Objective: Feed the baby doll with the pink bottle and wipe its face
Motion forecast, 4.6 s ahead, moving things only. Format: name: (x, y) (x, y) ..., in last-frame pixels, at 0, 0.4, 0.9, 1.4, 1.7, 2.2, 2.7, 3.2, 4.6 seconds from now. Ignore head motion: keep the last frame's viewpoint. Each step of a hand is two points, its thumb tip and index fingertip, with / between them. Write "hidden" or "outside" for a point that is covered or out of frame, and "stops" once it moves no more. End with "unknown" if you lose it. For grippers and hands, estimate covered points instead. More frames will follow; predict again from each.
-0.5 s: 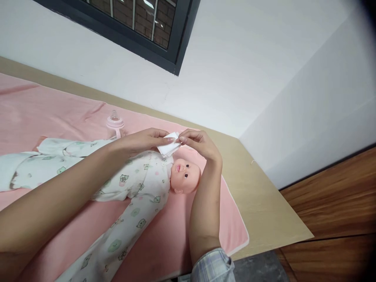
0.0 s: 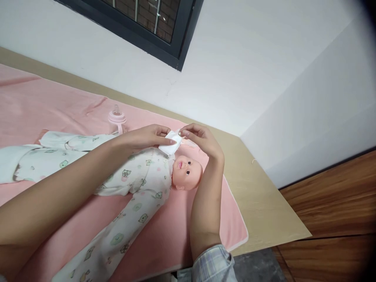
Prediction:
white folded wipe: (170, 143) (171, 153) (171, 162) (173, 164) (173, 160) (174, 157) (176, 156) (178, 154) (174, 160)
left hand: (177, 144)/(176, 143) (175, 155)/(181, 147) (175, 163)/(173, 162) (176, 166)/(173, 166) (176, 163)/(173, 164) (176, 160)/(174, 161) (179, 158)/(179, 158) (182, 156)/(181, 157) (178, 161)/(176, 163)
right hand: (185, 133)/(181, 133) (198, 134)/(195, 135) (188, 145)/(187, 145) stops

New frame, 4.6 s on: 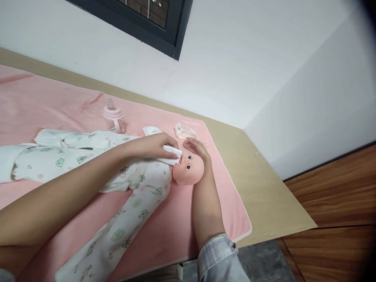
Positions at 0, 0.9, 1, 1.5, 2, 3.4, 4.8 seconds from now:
white folded wipe: (172, 154) (173, 151) (173, 150) (175, 149) (175, 151) (175, 154) (165, 128)
left hand: (177, 156)/(175, 158) (176, 155)/(178, 155) (177, 154)/(178, 154) (178, 151)/(181, 151) (181, 153)/(184, 150) (180, 157)/(184, 155) (166, 119)/(166, 122)
right hand: (189, 138)/(189, 139) (188, 139)/(188, 139) (188, 139)/(188, 139) (189, 139)/(188, 139) (189, 139)/(188, 139) (189, 139)/(189, 139) (179, 133)/(168, 129)

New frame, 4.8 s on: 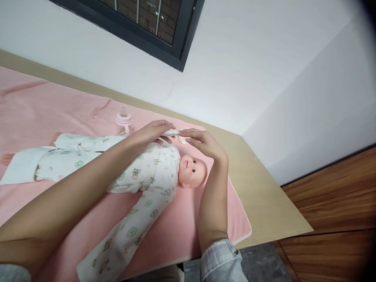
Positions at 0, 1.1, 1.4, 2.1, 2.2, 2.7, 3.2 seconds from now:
pink baby bottle: (123, 123) (123, 123) (123, 123) (123, 123) (124, 123) (127, 114) (147, 114)
white folded wipe: (171, 133) (190, 135) stops
left hand: (176, 126)/(175, 129) (131, 87)/(138, 99) (126, 99)/(122, 95) (126, 132)/(125, 118) (128, 131)/(125, 118) (135, 120)/(129, 105) (149, 121)/(148, 103)
right hand: (187, 140)/(178, 136) (202, 143)/(196, 140) (209, 145)/(205, 142) (202, 152)/(209, 144) (203, 152)/(210, 144) (203, 152)/(211, 144) (206, 146)/(214, 144)

